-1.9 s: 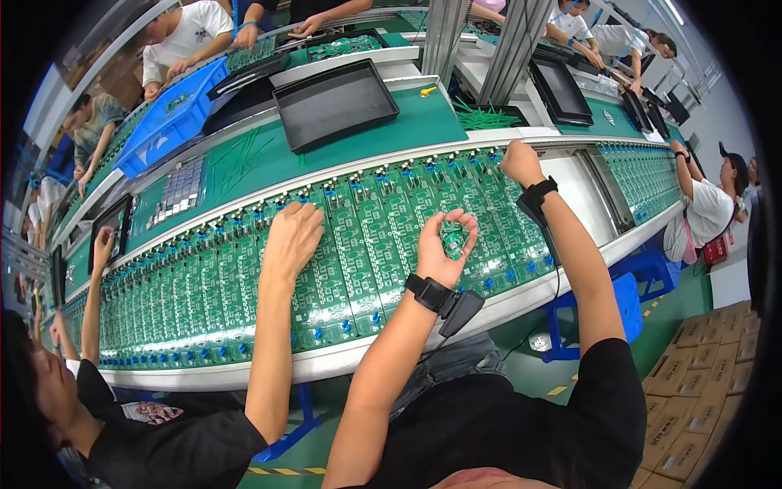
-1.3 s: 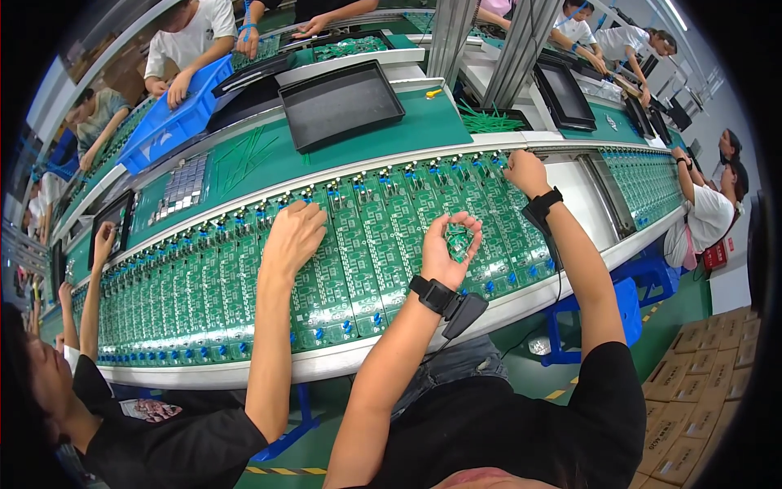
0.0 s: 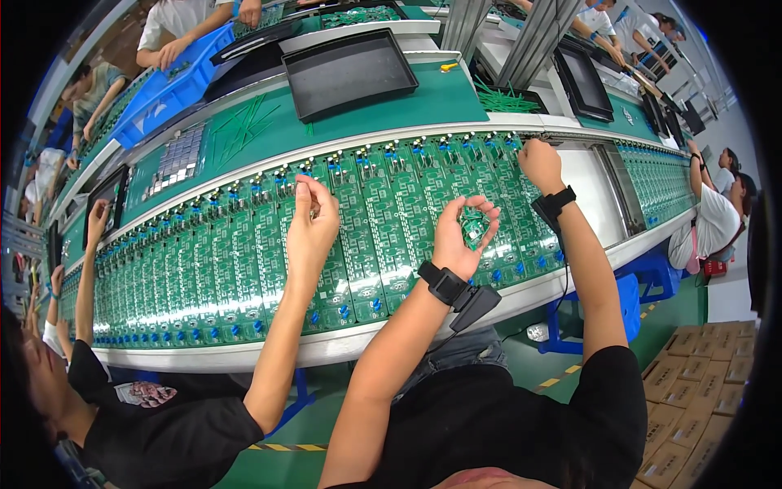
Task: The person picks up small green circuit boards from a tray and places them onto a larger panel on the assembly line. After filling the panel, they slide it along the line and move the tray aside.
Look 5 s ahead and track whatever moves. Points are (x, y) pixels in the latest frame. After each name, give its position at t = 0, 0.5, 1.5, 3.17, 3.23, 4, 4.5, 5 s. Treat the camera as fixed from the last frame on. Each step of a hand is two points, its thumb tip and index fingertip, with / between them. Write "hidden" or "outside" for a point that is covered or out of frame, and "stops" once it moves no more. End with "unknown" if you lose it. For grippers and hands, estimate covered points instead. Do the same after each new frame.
right hand: (521, 154)/(527, 154) (521, 150)/(526, 149) (483, 216)/(478, 201) (525, 165)/(524, 150) (524, 163)/(522, 147) (519, 157)/(515, 143) stops

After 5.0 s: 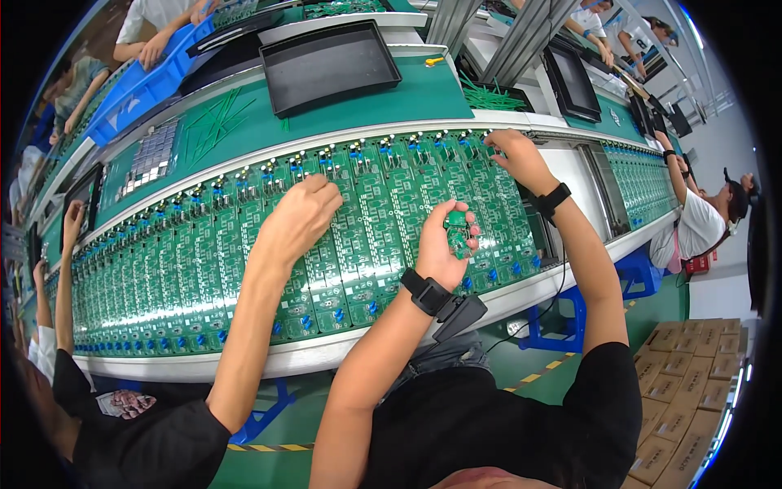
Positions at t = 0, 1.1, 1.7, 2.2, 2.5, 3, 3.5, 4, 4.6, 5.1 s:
handful of small green circuit boards: hidden (449, 225) (439, 219) (488, 239) (534, 229) (582, 254) (595, 262) (601, 270) stops
small green circuit board: hidden hidden hidden hidden hidden (619, 218) (614, 177) (616, 162) (606, 156) (614, 157)
right hand: (497, 158)/(491, 143) (489, 149)/(483, 141) (485, 200)/(489, 182) (519, 264)/(524, 247) (566, 248)/(570, 236) (616, 219)/(621, 208) (615, 174)/(615, 172) (617, 164)/(614, 160) (610, 156)/(610, 156) (613, 157)/(612, 156)

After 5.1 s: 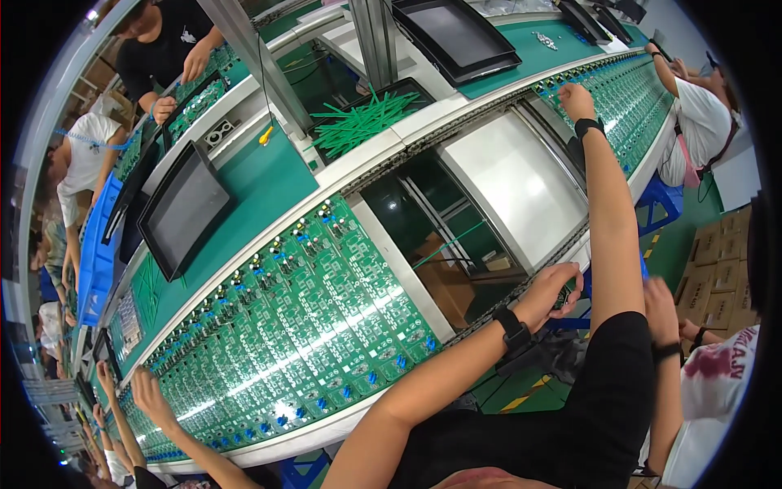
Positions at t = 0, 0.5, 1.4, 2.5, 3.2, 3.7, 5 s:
handful of small green circuit boards: (565, 293) (559, 288) (559, 290) (552, 288) (478, 318) (418, 343) (419, 329)
small green circuit board: (558, 94) (550, 93) (543, 88) hidden hidden hidden hidden
left hand: (572, 262)/(574, 287) (567, 258)/(572, 283) (569, 259)/(572, 281) (564, 258)/(566, 277) (479, 289)/(492, 306) (393, 302)/(419, 310) (397, 297)/(426, 307)
right hand: (557, 95)/(555, 94) (557, 93)/(552, 92) (550, 92)/(547, 89) (508, 101)/(505, 100) (450, 159)/(454, 156) (442, 333)/(431, 311) (441, 318)/(431, 303)

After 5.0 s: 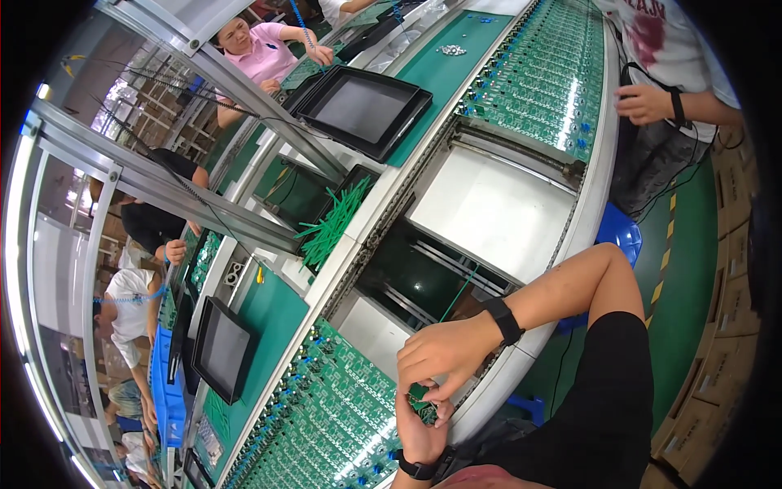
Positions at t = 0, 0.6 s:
handful of small green circuit boards: (423, 406) (439, 409)
small green circuit board: (418, 391) (379, 272)
left hand: (396, 384)/(425, 385) (429, 385)/(444, 393)
right hand: (431, 396)/(414, 388) (391, 270)/(380, 261)

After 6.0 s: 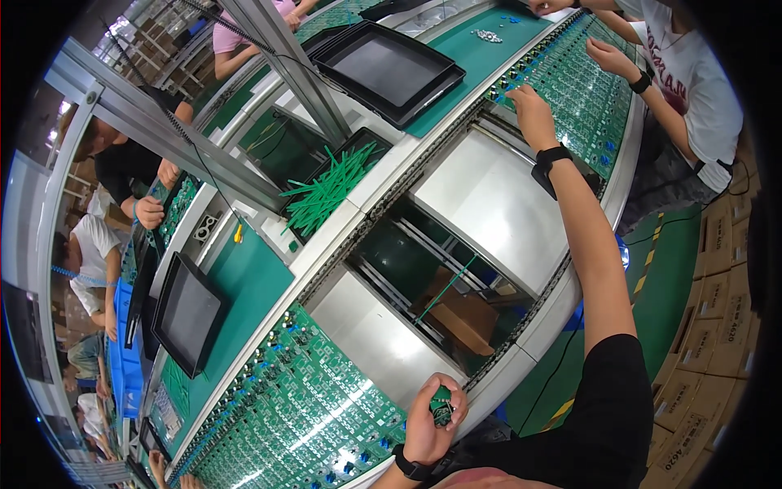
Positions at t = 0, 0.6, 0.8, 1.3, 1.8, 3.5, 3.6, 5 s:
handful of small green circuit boards: hidden (442, 406) (443, 405) (440, 403) (440, 402) (445, 390) (446, 390) hidden
right hand: (518, 102)/(508, 95) (517, 104)/(506, 96) (516, 104)/(506, 97) (510, 99)/(503, 92) (508, 96)/(501, 87) (445, 114)/(434, 105) (435, 121)/(424, 112) (413, 414)/(413, 403)

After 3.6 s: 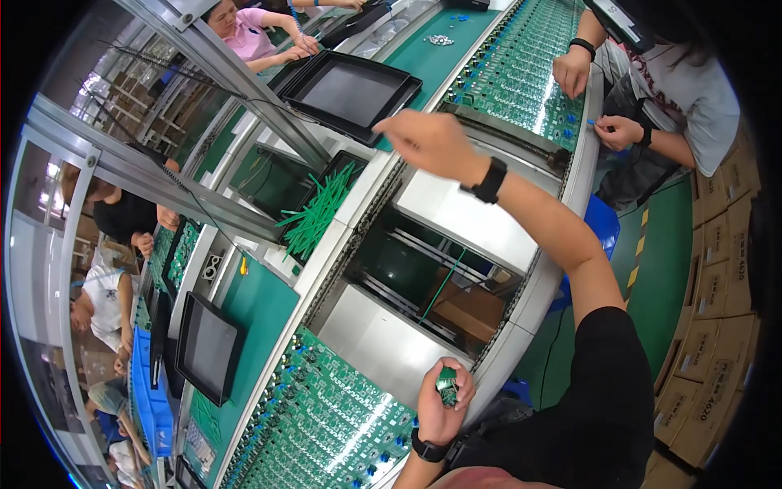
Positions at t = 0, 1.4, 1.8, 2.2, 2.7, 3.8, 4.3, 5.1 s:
handful of small green circuit boards: (447, 388) hidden hidden hidden hidden (415, 392) (416, 388) (418, 384)
left hand: (438, 363)/(454, 369) (385, 393)/(398, 383) (384, 386)/(397, 377) (384, 385)/(393, 381) (394, 384)/(402, 380) (380, 375)/(396, 369) (388, 372)/(401, 373) (389, 368)/(404, 366)
right hand: (395, 137)/(382, 131) (418, 414)/(414, 403) (408, 400)/(405, 386) (412, 397)/(407, 385) (432, 395)/(416, 384) (411, 390)/(407, 376) (411, 393)/(407, 374) (411, 389)/(408, 382)

